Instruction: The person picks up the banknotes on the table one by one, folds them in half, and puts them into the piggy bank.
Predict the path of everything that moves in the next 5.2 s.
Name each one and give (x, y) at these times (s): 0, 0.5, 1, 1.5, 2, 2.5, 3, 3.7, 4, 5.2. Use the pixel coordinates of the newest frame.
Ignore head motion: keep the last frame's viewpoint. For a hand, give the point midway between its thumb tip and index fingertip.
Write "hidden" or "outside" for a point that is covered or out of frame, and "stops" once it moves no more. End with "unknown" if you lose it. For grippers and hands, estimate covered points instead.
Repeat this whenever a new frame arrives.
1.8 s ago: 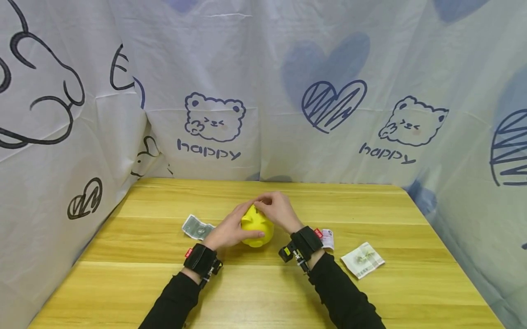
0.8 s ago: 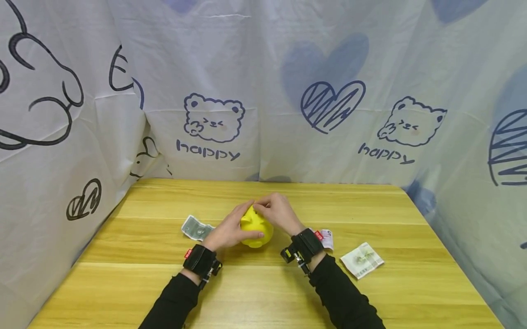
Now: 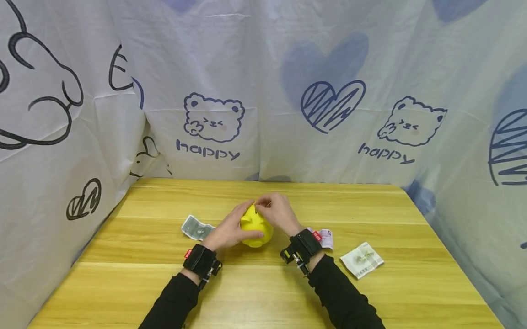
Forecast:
left hand: (257, 213) (257, 213) (257, 213) (256, 213) (256, 213) (252, 214) (240, 216) (230, 218) (219, 215) (198, 214)
right hand: (255, 203) (255, 205) (254, 205) (260, 205) (260, 208) (260, 212) (253, 219) (241, 232) (234, 240) (230, 248)

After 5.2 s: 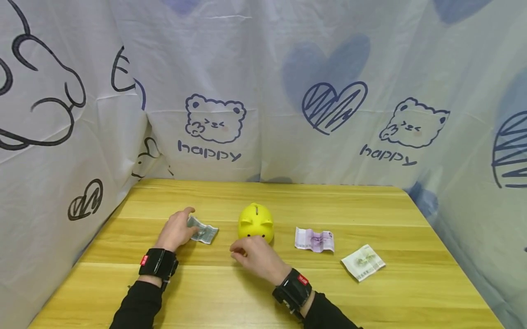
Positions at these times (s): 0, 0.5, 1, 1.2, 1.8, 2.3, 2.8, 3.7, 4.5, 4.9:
gray-green banknote: (203, 231) (202, 230) (208, 231) (210, 231) (219, 234) (219, 235) (224, 237) (221, 241) (228, 243) (229, 244)
left hand: (198, 215) (197, 214) (202, 215) (205, 215) (214, 221) (221, 222) (225, 224) (228, 229) (230, 232) (230, 236)
right hand: (231, 249) (232, 246) (234, 243) (234, 242) (235, 239) (234, 240) (234, 235) stops

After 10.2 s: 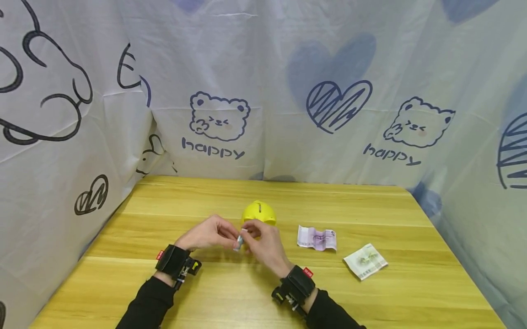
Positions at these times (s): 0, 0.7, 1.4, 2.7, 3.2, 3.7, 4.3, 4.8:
gray-green banknote: (240, 240) (240, 238) (242, 237) (244, 230) (248, 226) (247, 225) (249, 222) (251, 223)
left hand: (240, 240) (238, 240) (240, 237) (241, 233) (244, 233) (244, 231) stops

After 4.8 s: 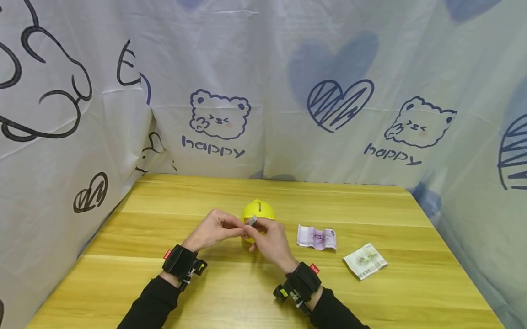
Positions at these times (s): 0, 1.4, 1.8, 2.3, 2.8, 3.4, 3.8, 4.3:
gray-green banknote: (251, 222) (262, 219) (269, 216) (273, 214) (275, 213) (276, 211) (277, 210) (279, 208)
left hand: (246, 228) (245, 207) (251, 207) (257, 207) (258, 207) stops
right hand: (243, 224) (255, 222) (260, 219) (264, 215) (265, 215) (267, 213) stops

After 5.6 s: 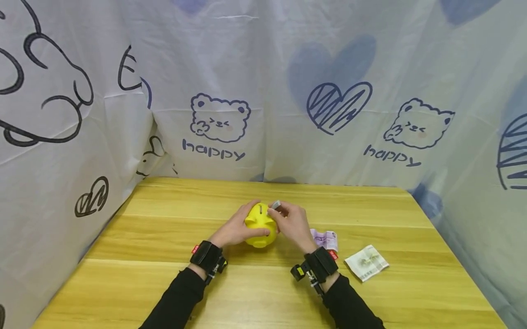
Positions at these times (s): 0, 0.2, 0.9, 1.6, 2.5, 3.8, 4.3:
gray-green banknote: (275, 206) (274, 205) (267, 200) (265, 200) (263, 202) hidden hidden
right hand: (267, 207) (265, 206) (260, 203) (258, 204) (257, 206) (256, 198) (257, 199)

